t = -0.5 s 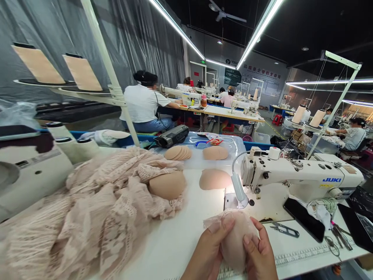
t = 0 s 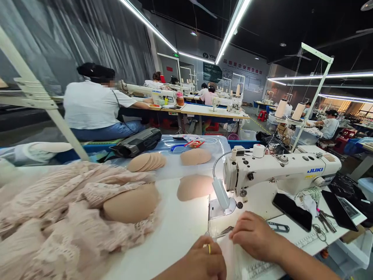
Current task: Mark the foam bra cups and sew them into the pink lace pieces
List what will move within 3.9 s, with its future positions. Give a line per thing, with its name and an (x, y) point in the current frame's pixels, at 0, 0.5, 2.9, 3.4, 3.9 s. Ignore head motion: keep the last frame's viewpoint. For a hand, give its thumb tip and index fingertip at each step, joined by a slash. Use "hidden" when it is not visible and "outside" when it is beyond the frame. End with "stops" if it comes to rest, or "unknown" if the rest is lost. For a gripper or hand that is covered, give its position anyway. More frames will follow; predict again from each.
pink lace piece with foam cup: (230, 257) (234, 251) (225, 240) (225, 231) (222, 222)
right hand: (235, 237)/(228, 252) (234, 222)/(230, 228) (242, 219)/(237, 227) (245, 208)/(244, 217) (233, 224)/(227, 217)

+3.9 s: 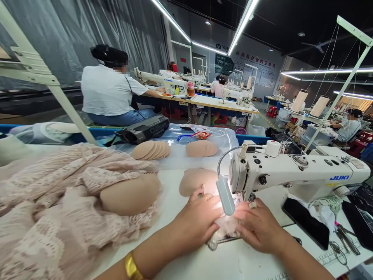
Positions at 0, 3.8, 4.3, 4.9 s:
pink lace piece with foam cup: (225, 223) (230, 219) (229, 217) (226, 210)
right hand: (237, 226)/(231, 219) (246, 211)/(243, 212) (247, 211)/(247, 217) (240, 229)/(237, 237)

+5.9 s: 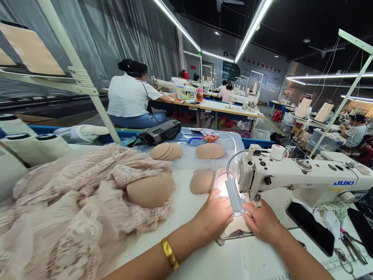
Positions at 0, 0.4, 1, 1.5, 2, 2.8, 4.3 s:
pink lace piece: hidden hidden (173, 277) outside (204, 277) outside (216, 239)
left hand: (233, 214)/(235, 216) (157, 244)/(168, 218) (142, 260)/(152, 254) (198, 245)/(190, 253) (163, 195)/(169, 188) (205, 234)/(202, 223) (219, 229)/(217, 234)
right hand: (248, 212)/(243, 214) (251, 220)/(243, 216) outside/(210, 224) (216, 241)/(226, 255) (224, 227)/(226, 236) (227, 226)/(225, 231) (240, 222)/(233, 230)

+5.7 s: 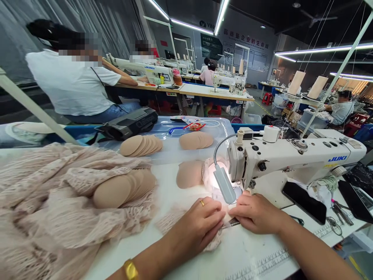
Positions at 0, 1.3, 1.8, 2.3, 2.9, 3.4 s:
pink lace piece: (204, 226) (217, 209) (199, 199) (198, 239) (219, 254) (221, 252)
left hand: (219, 219)/(226, 221) (225, 202)/(231, 205) (214, 198)/(223, 199) unknown
right hand: (238, 214)/(233, 219) (243, 205)/(237, 209) (239, 203)/(235, 206) (214, 262)/(224, 223) outside/(232, 232) (235, 270)/(236, 226)

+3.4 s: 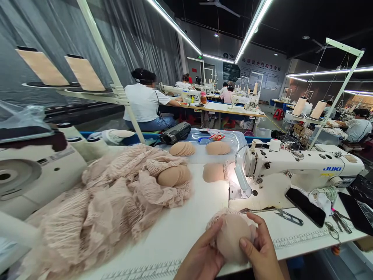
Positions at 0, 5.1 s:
pink lace piece: (233, 230) (243, 207)
left hand: (225, 219)/(227, 215) (237, 198)/(240, 204)
right hand: (243, 241)/(245, 216) (257, 200)/(249, 198)

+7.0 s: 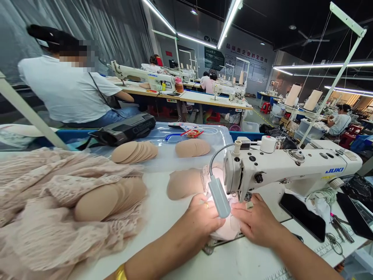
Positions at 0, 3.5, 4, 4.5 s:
pink lace piece: (226, 222) (218, 167) hidden hidden
left hand: (212, 224)/(224, 228) (220, 169)/(220, 169) unknown
right hand: (242, 219)/(230, 217) (240, 216)/(237, 221) stops

